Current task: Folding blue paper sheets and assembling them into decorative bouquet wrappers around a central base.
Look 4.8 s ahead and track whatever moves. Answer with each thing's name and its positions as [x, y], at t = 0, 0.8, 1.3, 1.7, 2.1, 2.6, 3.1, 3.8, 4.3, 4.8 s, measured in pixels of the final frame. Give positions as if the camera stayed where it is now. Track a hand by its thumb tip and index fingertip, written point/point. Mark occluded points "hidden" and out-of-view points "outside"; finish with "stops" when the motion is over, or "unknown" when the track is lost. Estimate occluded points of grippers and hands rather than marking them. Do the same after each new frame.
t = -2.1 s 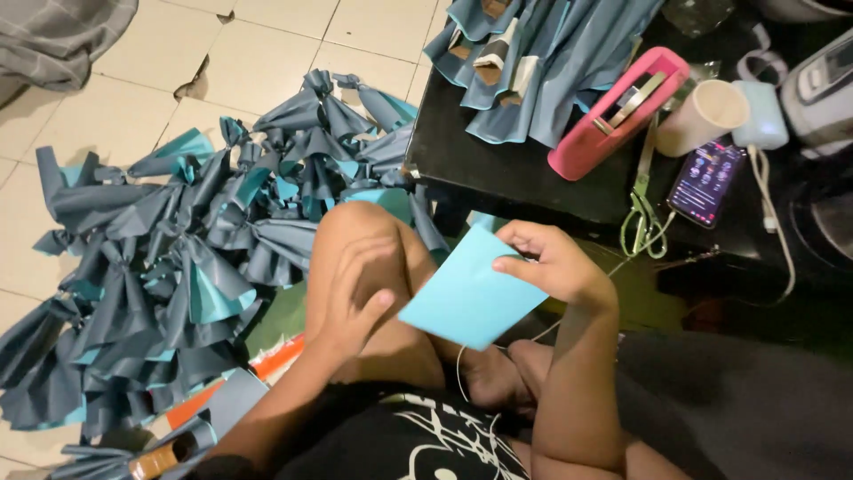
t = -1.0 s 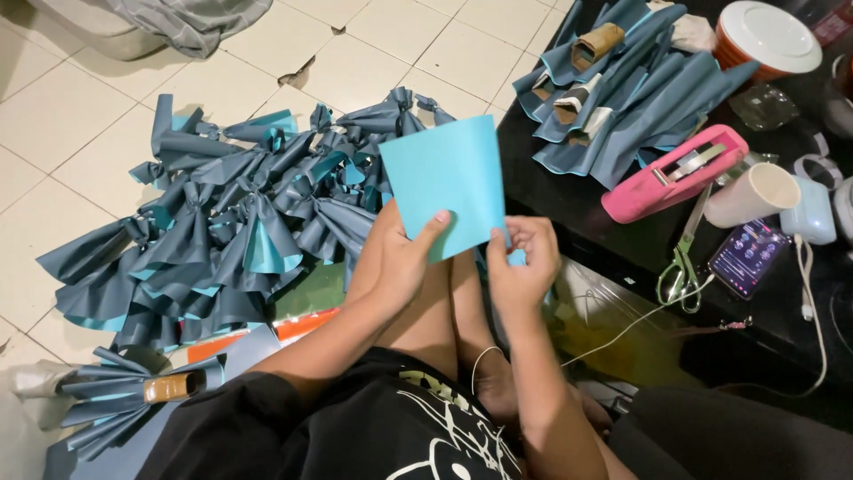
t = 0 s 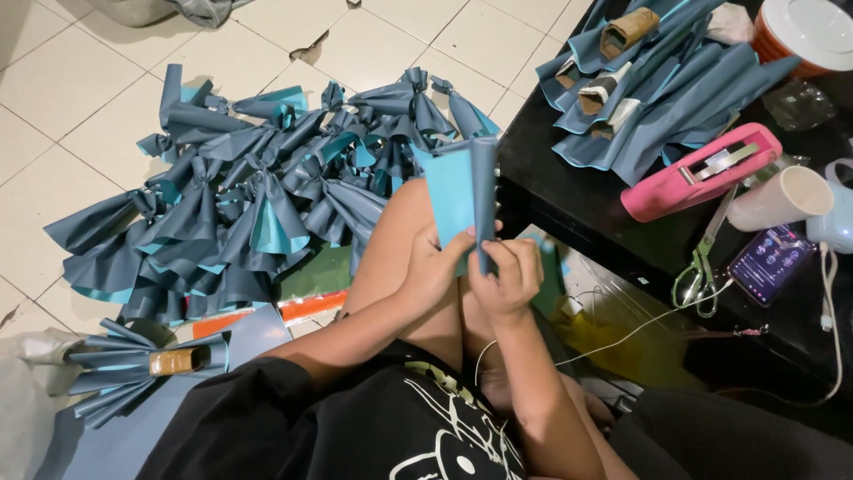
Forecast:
blue two-tone paper sheet: [461, 200] [472, 191] [466, 192] [458, 198] [454, 204] [435, 204] [448, 203] [435, 222] [454, 219] [671, 208]
left hand: [494, 217]/[480, 230] [450, 216]/[445, 221] [453, 214]/[455, 208] [447, 216]/[444, 214] [466, 223]/[456, 222] [465, 216]/[446, 218] [467, 206]/[465, 219] [441, 188]/[439, 176] [456, 195]/[451, 167] [579, 94]/[577, 81]
right hand: [487, 236]/[483, 242] [536, 229]/[528, 204] [506, 223]/[540, 205] [499, 224]/[515, 215] [492, 237]/[483, 223] [459, 237]/[489, 226] [466, 243]/[456, 243] [440, 264]/[450, 247] [461, 260]/[470, 249] [635, 248]/[644, 234]

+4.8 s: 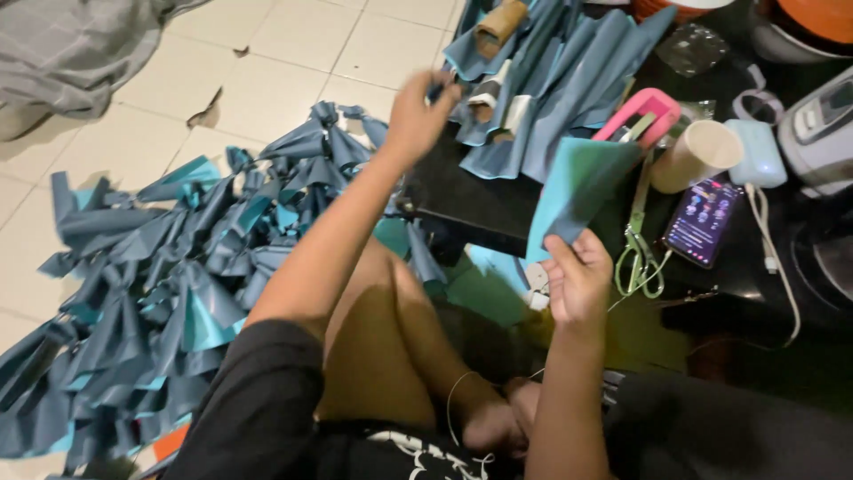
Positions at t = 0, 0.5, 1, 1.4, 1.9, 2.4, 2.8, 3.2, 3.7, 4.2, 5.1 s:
blue two-tone paper sheet: [573, 193] [594, 190] [507, 212] [489, 227] [490, 224] [495, 225] [497, 228] [494, 229] [494, 228] [493, 228] [484, 229]
blue bouquet wrapper with brown cardboard base: [503, 23] [493, 23] [442, 193] [435, 250] [450, 248] [452, 249] [451, 252] [449, 252] stops
left hand: [453, 97]/[448, 83] [488, 31]/[462, 32] [445, 236]/[420, 194] [463, 280]/[421, 255] [456, 281]/[444, 264] [457, 279]/[446, 268] [458, 279]/[448, 272] [457, 279]/[450, 270] [458, 275]/[450, 271] [459, 279]/[453, 272] [457, 272]/[453, 267]
right hand: [551, 244]/[555, 227] [566, 236]/[572, 228] [492, 241]/[506, 234] [466, 250]/[478, 247] [473, 253]/[478, 247] [473, 254]/[478, 248] [474, 254]/[481, 250] [469, 254]/[480, 247] [470, 255]/[491, 252] [468, 254]/[486, 250] [478, 253]/[480, 255]

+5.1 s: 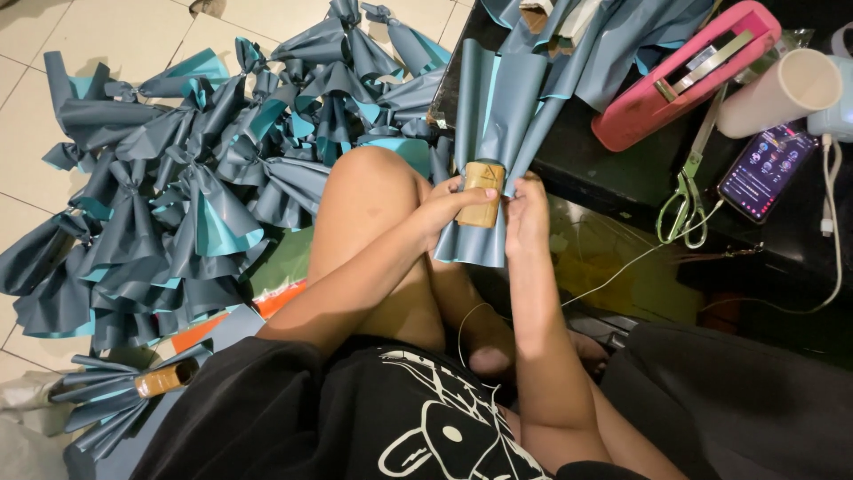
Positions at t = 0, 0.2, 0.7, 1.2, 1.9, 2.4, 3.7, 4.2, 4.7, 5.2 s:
blue two-tone paper sheet: [529, 149] [528, 149] [506, 125] [538, 129] [512, 119] [501, 109] [480, 101] [375, 197] [372, 202] [384, 171]
blue bouquet wrapper with brown cardboard base: [485, 167] [485, 165] [461, 171] [456, 183] [430, 195] [428, 180] [438, 181] [395, 246] [393, 251] [401, 230]
left hand: [498, 192]/[491, 189] [499, 193]/[491, 185] [479, 211]/[457, 193] [472, 259]/[456, 199] [468, 274]/[450, 211] [464, 255]/[436, 193] [373, 230]/[348, 188] [377, 262]/[374, 261] [332, 214]/[313, 190] [268, 156]/[256, 143]
right hand: [519, 176]/[521, 178] [505, 184]/[513, 174] [482, 191]/[488, 179] [484, 211]/[490, 195] [469, 248]/[473, 218] [424, 267]/[471, 202] [439, 256]/[481, 198] [441, 292]/[430, 236] [439, 293]/[429, 240] [445, 278]/[439, 218]

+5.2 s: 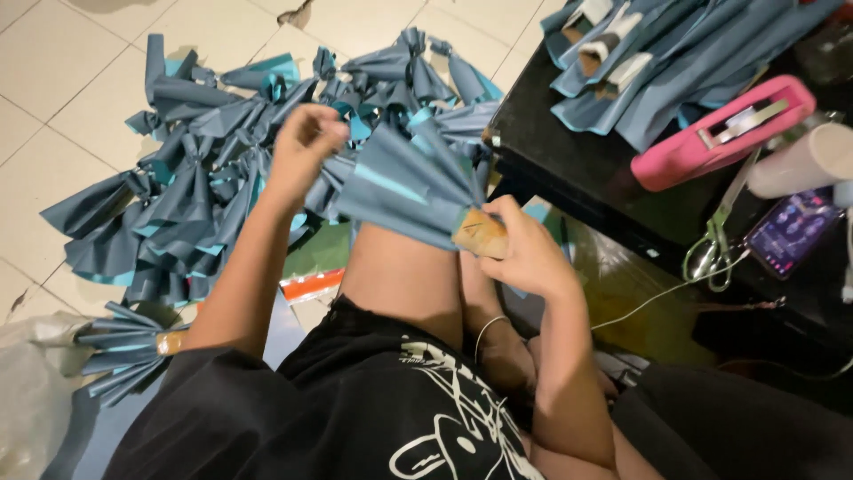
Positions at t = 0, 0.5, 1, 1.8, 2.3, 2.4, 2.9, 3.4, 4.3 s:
blue two-tone paper sheet: [446, 160] [568, 90] [618, 104] [655, 97] [704, 99] [713, 100] [701, 102] [718, 112] [700, 109]
blue bouquet wrapper with brown cardboard base: [450, 216] [522, 154] [579, 137] [606, 122] [634, 137] [641, 140] [637, 149] [653, 160] [637, 166]
left hand: [349, 129]/[340, 118] [449, 140]/[457, 164] [717, 203]/[715, 196] [738, 199]/[707, 206] [599, 199]/[593, 212] [595, 193]/[590, 203] [593, 178]/[591, 185] [606, 185]/[608, 175] [681, 161]/[696, 163]
right hand: [483, 266]/[486, 212] [520, 224]/[560, 169] [566, 210]/[595, 175] [594, 204]/[624, 171] [598, 201]/[651, 169] [598, 199]/[653, 169] [601, 207]/[637, 183] [618, 219]/[660, 192] [607, 240]/[659, 203]

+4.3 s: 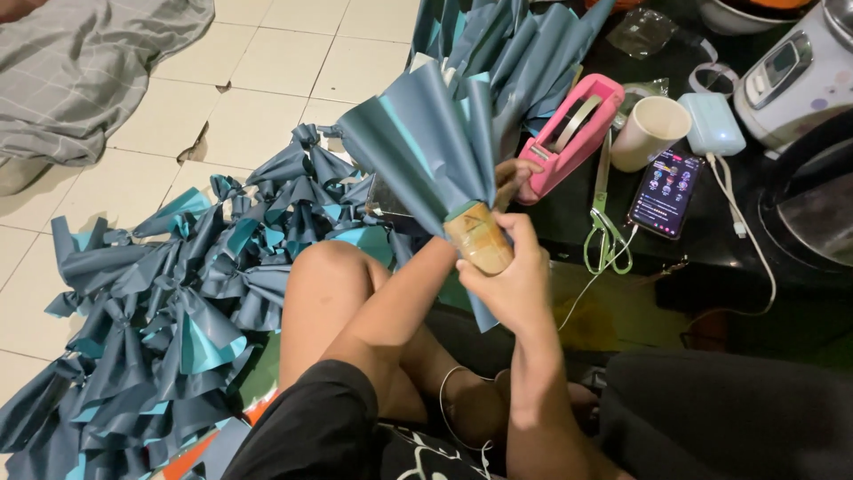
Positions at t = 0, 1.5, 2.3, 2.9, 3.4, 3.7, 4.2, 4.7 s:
blue two-tone paper sheet: [481, 140] hidden [561, 125] [551, 137] [512, 158] [520, 167] [489, 160] [491, 160]
blue bouquet wrapper with brown cardboard base: [457, 200] [487, 181] [486, 173] [474, 185] [432, 205] [429, 216] [412, 209] [421, 210]
left hand: [526, 172]/[540, 168] [359, 258]/[358, 254] [454, 244]/[442, 245] [432, 251]/[417, 230] [424, 249]/[411, 215] [412, 265]/[413, 233] [407, 250]/[380, 218] [412, 255]/[394, 230]
right hand: [457, 271]/[491, 223] [483, 259]/[496, 221] [474, 227]/[500, 214] [436, 241]/[495, 217] [433, 255]/[453, 237] [452, 250]/[453, 238] [427, 258]/[428, 236] [446, 239]/[434, 206]

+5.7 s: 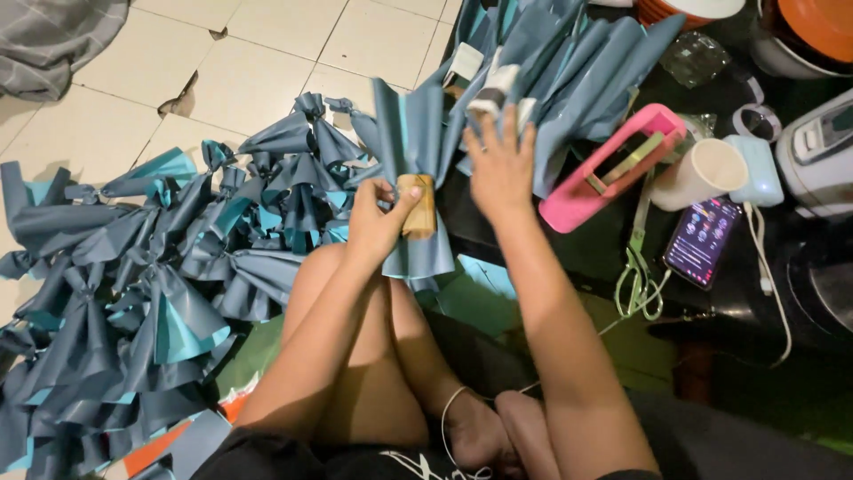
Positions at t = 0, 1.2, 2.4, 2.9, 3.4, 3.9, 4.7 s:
blue two-tone paper sheet: [450, 140] [470, 139] stops
blue bouquet wrapper with brown cardboard base: [416, 187] [447, 189] stops
light blue square paper sheet: hidden hidden [444, 345] [357, 326] [341, 343] stops
stack of blue bouquet wrappers: [546, 80] [566, 113] stops
left hand: [418, 190]/[393, 192] [380, 166]/[380, 164] [362, 374]/[389, 299] [325, 348]/[316, 330] [312, 349]/[310, 326] [319, 327]/[307, 288] [352, 397]/[344, 381]
right hand: [477, 155]/[469, 136] [481, 303]/[497, 287] [488, 322]/[486, 311] [425, 315]/[424, 291] [406, 362]/[365, 342] [393, 376]/[383, 364] [374, 404]/[376, 380]

